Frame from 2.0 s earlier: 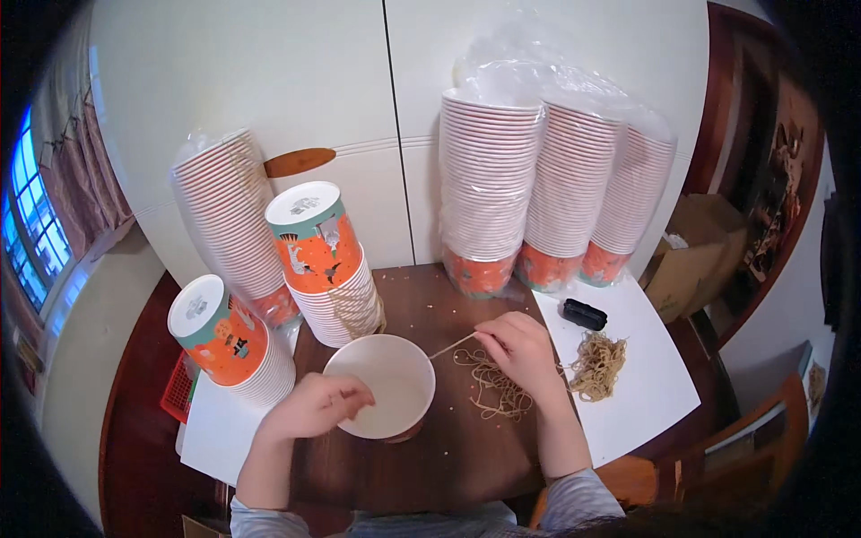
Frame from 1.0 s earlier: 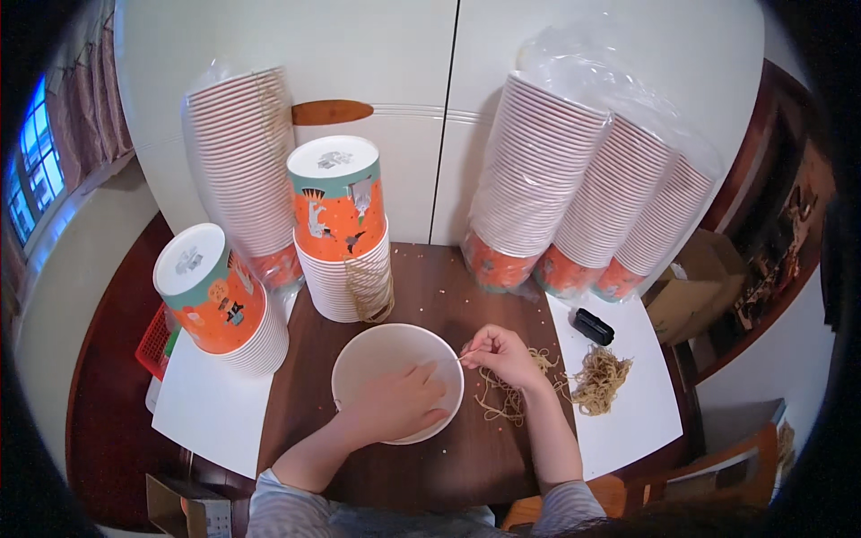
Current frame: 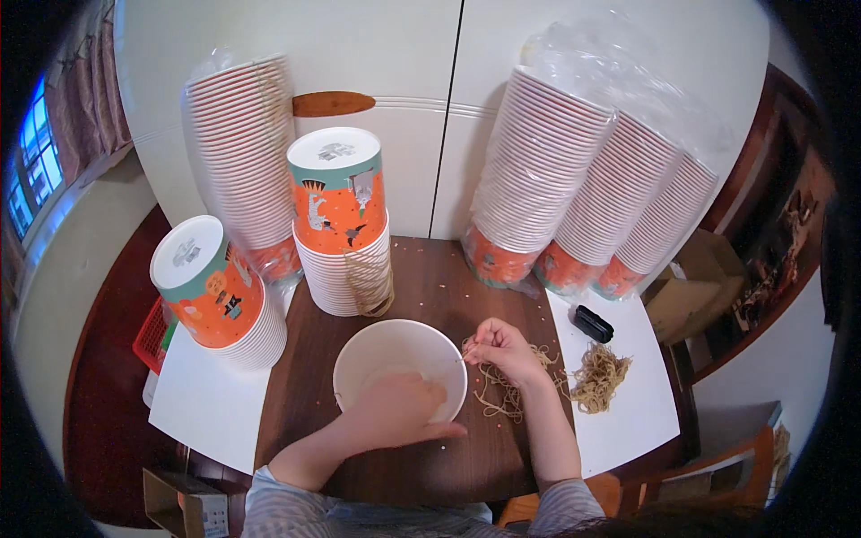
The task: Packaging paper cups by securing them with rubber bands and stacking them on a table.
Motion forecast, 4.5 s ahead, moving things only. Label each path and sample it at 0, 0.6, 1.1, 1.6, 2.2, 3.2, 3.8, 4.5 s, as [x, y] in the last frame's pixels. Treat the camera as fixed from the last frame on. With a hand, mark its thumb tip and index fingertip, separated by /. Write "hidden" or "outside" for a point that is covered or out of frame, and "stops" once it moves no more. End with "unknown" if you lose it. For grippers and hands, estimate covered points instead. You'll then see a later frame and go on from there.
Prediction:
orange printed paper bucket: [401, 381] [441, 378] [464, 393] [467, 392] [466, 390] [455, 378] [432, 360] [421, 385]
piece of tan twine: [460, 358] [479, 330] [489, 332] [486, 333] [485, 335] [491, 327] [490, 343] [465, 371]
left hand: [450, 422]/[439, 403] [423, 402]/[431, 384] [423, 407]/[430, 393] [428, 404]/[431, 392] [427, 401]/[432, 386] [421, 399]/[430, 384] [441, 408]/[444, 398] [456, 416]/[453, 403]
right hand: [473, 346]/[479, 339] [495, 334]/[502, 327] [497, 340]/[513, 333] [494, 341]/[509, 335] [490, 349]/[507, 342] [494, 350]/[502, 337] [491, 356]/[492, 340] [479, 372]/[481, 357]

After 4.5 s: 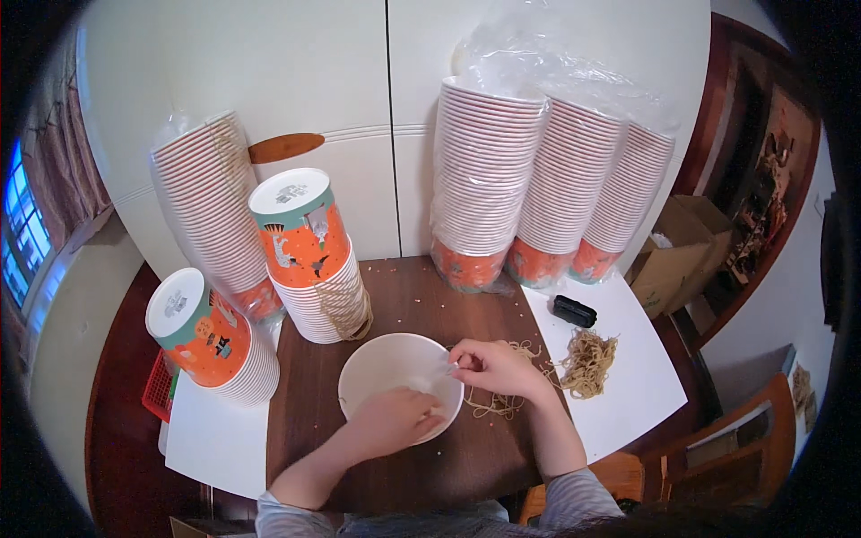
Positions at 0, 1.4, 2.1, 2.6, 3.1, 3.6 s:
piece of tan twine: [443, 375] [439, 372] [434, 367] [440, 366] [438, 356] [426, 371]
left hand: [439, 419]/[436, 408] [432, 379]/[429, 376] [419, 362]/[421, 365] [430, 351]/[433, 352] [448, 358]/[446, 358] [436, 353]/[435, 355]
right hand: [457, 375]/[457, 360] [454, 373]/[446, 367] [454, 376]/[450, 368] [452, 366]/[451, 360] [449, 353]/[449, 344] [457, 360]/[456, 354]

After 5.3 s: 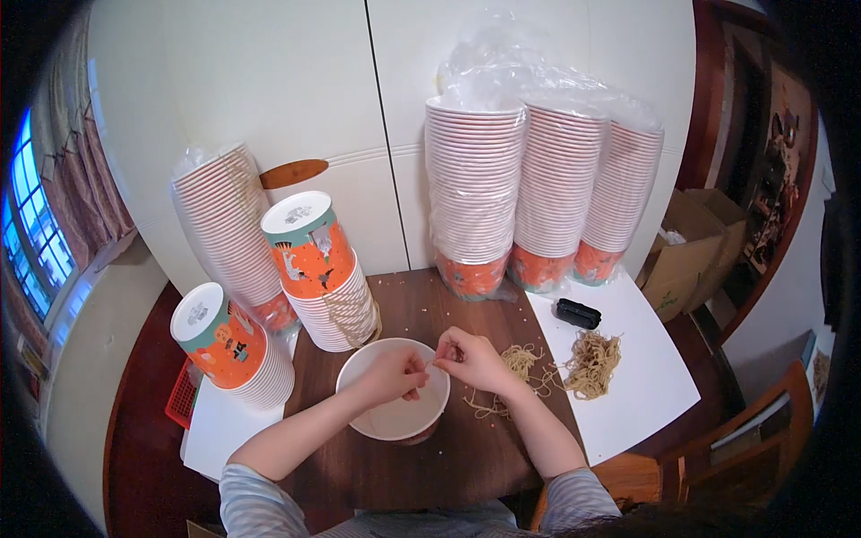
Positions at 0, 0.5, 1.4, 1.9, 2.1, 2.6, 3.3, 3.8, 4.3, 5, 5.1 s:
left hand: [428, 378]/[423, 374] [435, 383]/[434, 375] [441, 372]/[436, 374] [435, 365]/[435, 365] [433, 358]/[431, 354] [434, 353]/[433, 350] [439, 357]/[436, 351] [436, 354]/[432, 334] [434, 357]/[431, 331] stops

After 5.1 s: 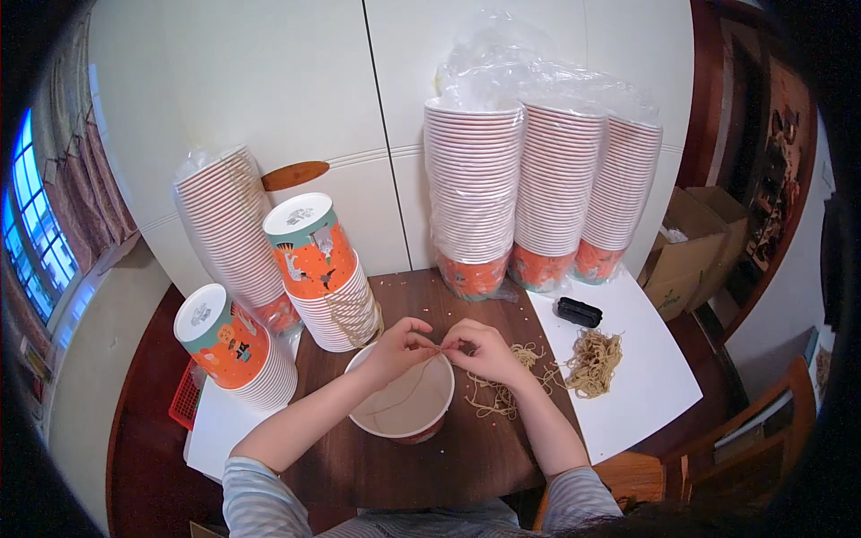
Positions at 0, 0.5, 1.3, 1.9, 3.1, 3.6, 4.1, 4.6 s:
piece of tan twine: [428, 364] [430, 363] [431, 364] [443, 356] [441, 361] [435, 361] [437, 350] [439, 348]
left hand: [434, 349]/[427, 330] [434, 349]/[427, 331] [434, 350]/[430, 330] [440, 353]/[440, 352] [444, 359]/[442, 359] [438, 349]/[438, 348] stops

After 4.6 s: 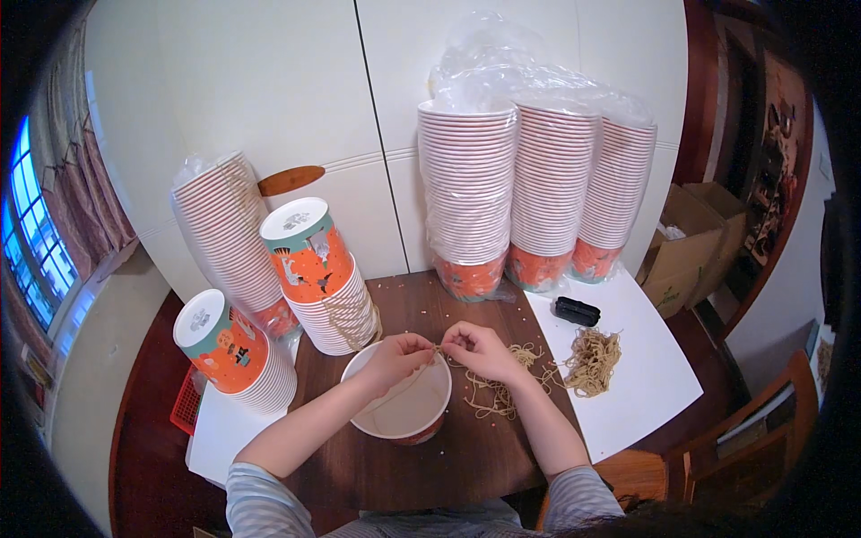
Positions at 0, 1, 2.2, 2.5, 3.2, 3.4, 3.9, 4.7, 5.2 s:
piece of tan twine: [436, 350] [434, 351] [434, 356] [433, 356] [423, 367] [405, 374] [418, 389] [432, 406] [420, 425]
left hand: [433, 352]/[434, 351] [428, 352]/[423, 349] [429, 348]/[430, 349] [425, 344]/[426, 344] [420, 361]/[421, 359] [395, 366]/[395, 360] [422, 401]/[421, 387] [424, 414]/[429, 419] [396, 415]/[401, 417]
right hand: [445, 347]/[447, 344] [440, 353]/[443, 347] [441, 355]/[443, 347] [440, 356]/[441, 346] [421, 386]/[416, 373] [417, 386]/[412, 384] [421, 382]/[415, 378] [437, 398]/[428, 388] [428, 417]/[429, 408]

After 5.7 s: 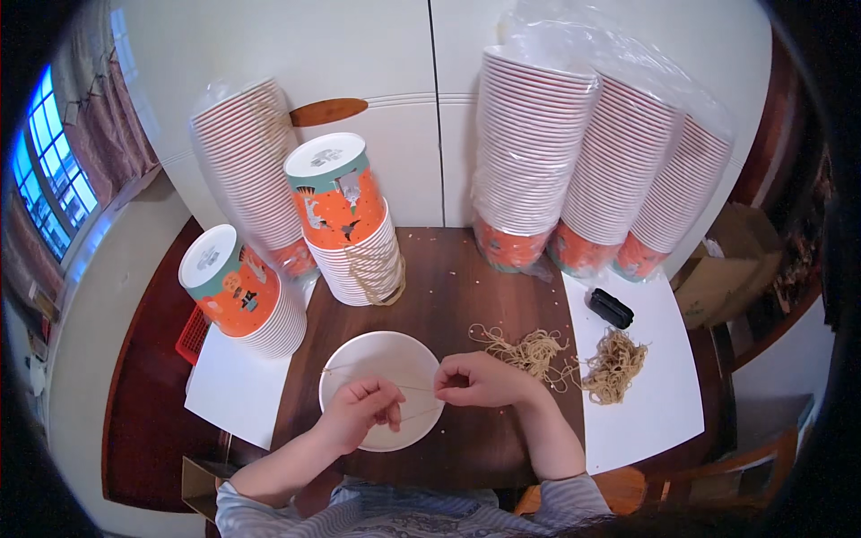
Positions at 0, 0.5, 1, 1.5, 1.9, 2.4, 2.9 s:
left hand: [389, 389]/[397, 400] [412, 396]/[416, 405] [417, 392]/[423, 394] [417, 385]/[425, 389] [415, 381]/[424, 384] [420, 388]/[416, 379] [420, 404]/[418, 392]
right hand: [441, 399]/[439, 391] [429, 411]/[422, 405] [434, 401]/[429, 391] [439, 389]/[438, 377] [444, 408]/[447, 398] [421, 397]/[427, 380] [426, 389]/[432, 365]

